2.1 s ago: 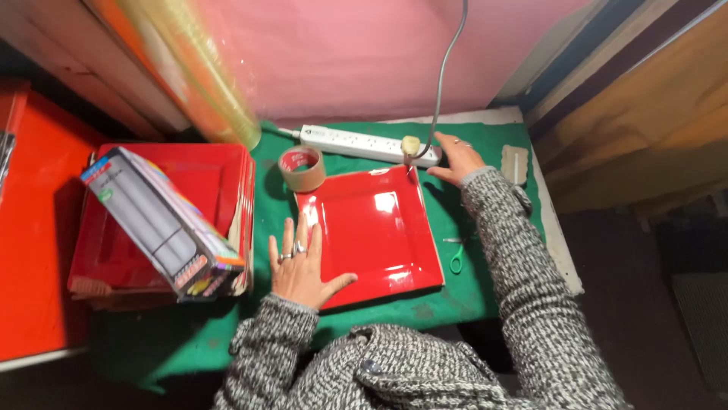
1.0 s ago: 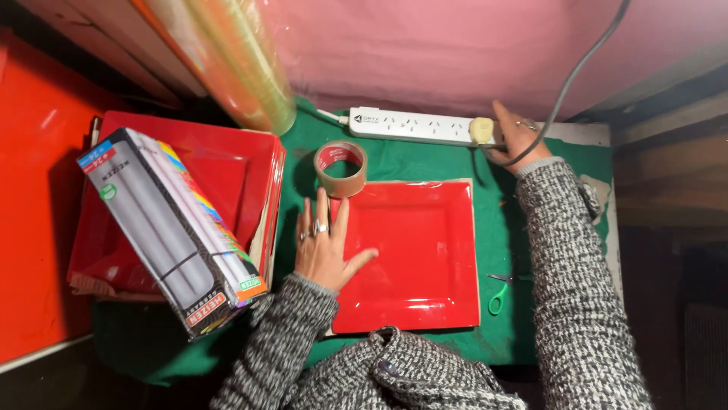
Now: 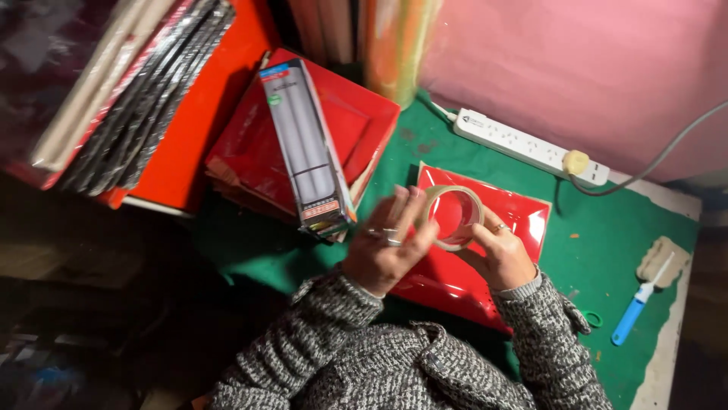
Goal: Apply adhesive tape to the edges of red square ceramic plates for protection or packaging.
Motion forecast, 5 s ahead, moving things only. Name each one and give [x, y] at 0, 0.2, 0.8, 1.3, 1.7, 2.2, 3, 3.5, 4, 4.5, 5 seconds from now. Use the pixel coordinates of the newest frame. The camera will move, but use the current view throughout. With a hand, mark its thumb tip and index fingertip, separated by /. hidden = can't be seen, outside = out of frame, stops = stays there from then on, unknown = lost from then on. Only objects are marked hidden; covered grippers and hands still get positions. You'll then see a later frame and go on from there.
roll of packing tape: [450, 218] [450, 197] [392, 187] [365, 170] [365, 170] [365, 170] [365, 170] [365, 170] [365, 170] [351, 193] [406, 129]
long printed product box: [307, 148] [307, 148] [287, 182] [178, 188] outside outside outside hidden hidden hidden hidden
left hand: [420, 228]/[431, 217] [386, 210]/[318, 154] [311, 254]/[254, 206] [235, 252]/[240, 270] outside outside outside [131, 190]/[104, 209] [362, 236]/[347, 239] [355, 216]/[351, 206] [393, 149]/[392, 152]
right hand: [455, 255]/[456, 234] [453, 229]/[460, 216] [399, 206]/[408, 191] [352, 201]/[326, 107] outside outside outside [344, 23]/[348, 26] [494, 247]/[502, 261] [488, 274]/[503, 268] [483, 292]/[504, 280]

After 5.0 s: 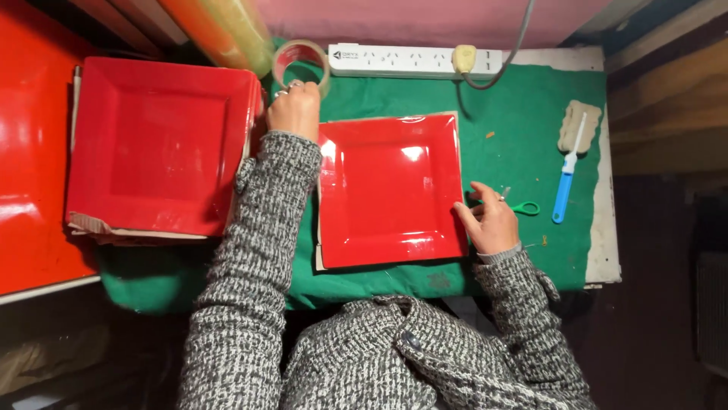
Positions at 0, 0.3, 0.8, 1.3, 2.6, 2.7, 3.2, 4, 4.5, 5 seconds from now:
roll of packing tape: [300, 68] [281, 80] stops
red square plate with paper backing: [392, 189] [384, 190] [381, 195] [376, 191] stops
left hand: [304, 94]/[305, 97] [310, 145]/[297, 123] [315, 222]/[310, 217] [350, 229]/[331, 193] [348, 232]/[338, 200] [347, 233]/[338, 201] [348, 233]/[338, 201] [330, 223]/[302, 192] [325, 226]/[297, 198] [405, 236]/[397, 207]
right hand: [457, 206]/[475, 185] [452, 205]/[466, 187] [451, 214]/[450, 213] [425, 220]/[424, 194] [426, 221]/[420, 197] [425, 212]/[418, 190] [427, 215]/[420, 192] [422, 282]/[411, 249] [490, 219]/[506, 189] [511, 229]/[516, 221]

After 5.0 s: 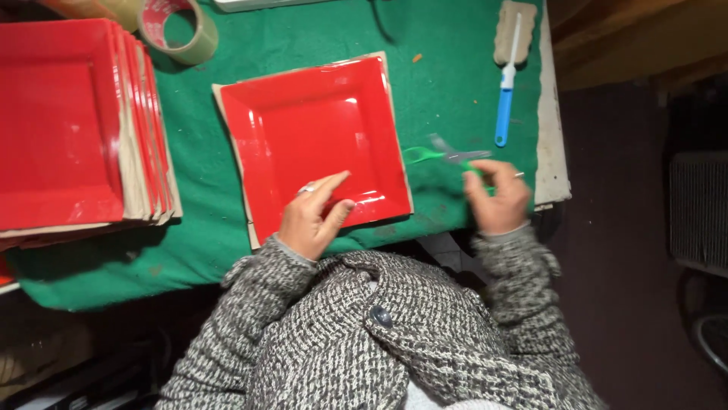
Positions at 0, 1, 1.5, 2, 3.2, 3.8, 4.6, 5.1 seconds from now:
red square plate with paper backing: [315, 148] [315, 148] [315, 148] [315, 148] [339, 139] [348, 148] [337, 143] [323, 121]
small green-handled scissors: [450, 157] [186, 226] [145, 262] [118, 278] [130, 268] stops
left hand: [352, 204]/[341, 171] [206, 232]/[191, 227] [169, 251]/[159, 247] [141, 273]/[135, 271] [274, 166]/[274, 154] [292, 164]/[294, 157] [291, 177]/[286, 165] [279, 159]/[262, 157]
right hand: [470, 176]/[475, 168] [467, 170]/[473, 164] [183, 148]/[180, 135] [104, 122]/[60, 117] [413, 141]/[415, 126] [410, 141]/[404, 138] [401, 156]/[399, 141] [385, 131]/[402, 126]

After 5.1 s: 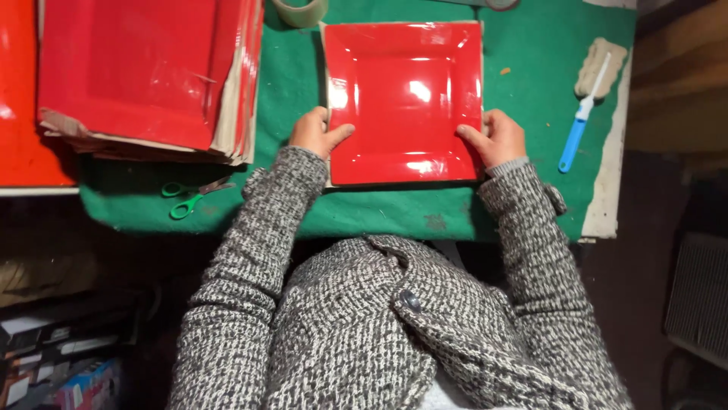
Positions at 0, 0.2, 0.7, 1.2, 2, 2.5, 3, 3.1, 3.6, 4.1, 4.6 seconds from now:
roll of packing tape: [299, 9] [299, 9] outside [386, 112] [393, 175] [386, 194] [392, 183] [395, 185] [393, 180] [397, 186] [401, 184]
left hand: [351, 130]/[334, 124] [336, 138]/[315, 118] [310, 3]/outside [361, 151]/[369, 138] [402, 201]/[389, 142] [379, 189]/[384, 160] [401, 219]/[390, 149] [394, 216]/[398, 154] [401, 224]/[375, 143] [399, 222]/[386, 150] [393, 213]/[397, 162]
right hand: [459, 129]/[475, 128] [470, 131]/[492, 129] [484, 145]/[504, 131] [439, 167]/[442, 136] [418, 198]/[405, 182] [410, 223]/[399, 215] [408, 213]/[403, 207] [409, 211]/[405, 203] [412, 209]/[404, 200] [414, 198]/[402, 187] [417, 197]/[404, 186]

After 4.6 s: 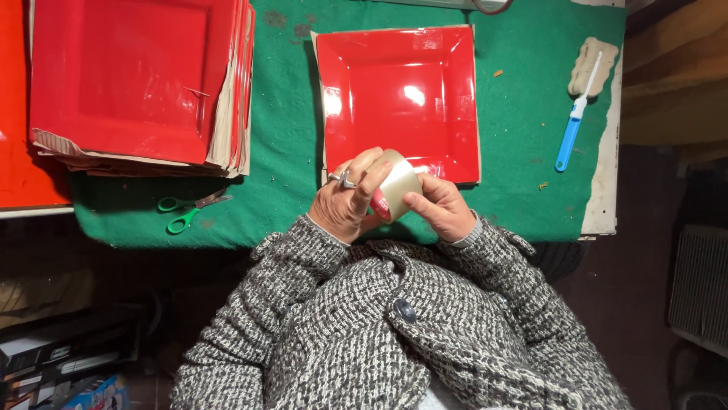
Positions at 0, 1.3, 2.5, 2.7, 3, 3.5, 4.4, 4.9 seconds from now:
roll of packing tape: [394, 186] [387, 185] [382, 194] [384, 193] [390, 190] [393, 197] [399, 200] [411, 204]
left hand: [387, 215]/[386, 164] [394, 226]/[373, 150] [386, 208]/[380, 155] [387, 206]/[384, 156] [397, 207]/[389, 154] [398, 210]/[400, 156] [391, 210]/[383, 189] [388, 211]/[392, 206]
right hand: [410, 198]/[396, 187] [404, 220]/[395, 211] [402, 226]/[393, 217] [402, 227]/[392, 215] [403, 220]/[398, 209] [412, 232]/[403, 222] [420, 208]/[410, 189] [427, 194]/[420, 180]

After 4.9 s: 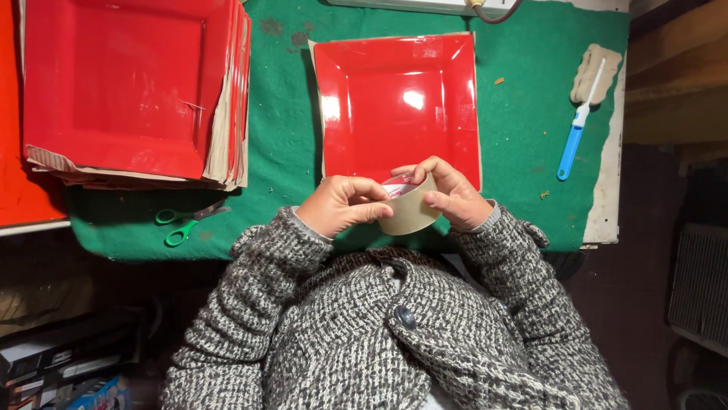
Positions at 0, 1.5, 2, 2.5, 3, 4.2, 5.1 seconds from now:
roll of packing tape: [407, 205] [397, 191] [399, 190] [405, 191] [398, 198] [386, 199] [394, 203]
left hand: [385, 213]/[388, 207] [401, 213]/[380, 194] [400, 223]/[392, 185] [389, 198]/[394, 174] [390, 198]/[396, 156] [375, 193]/[370, 193] [371, 202]/[375, 195]
right hand: [424, 195]/[417, 181] [420, 188]/[410, 160] [431, 168]/[399, 164] [442, 155]/[394, 165] [418, 174]/[390, 210] [407, 191]/[398, 184] [416, 201]/[413, 191]

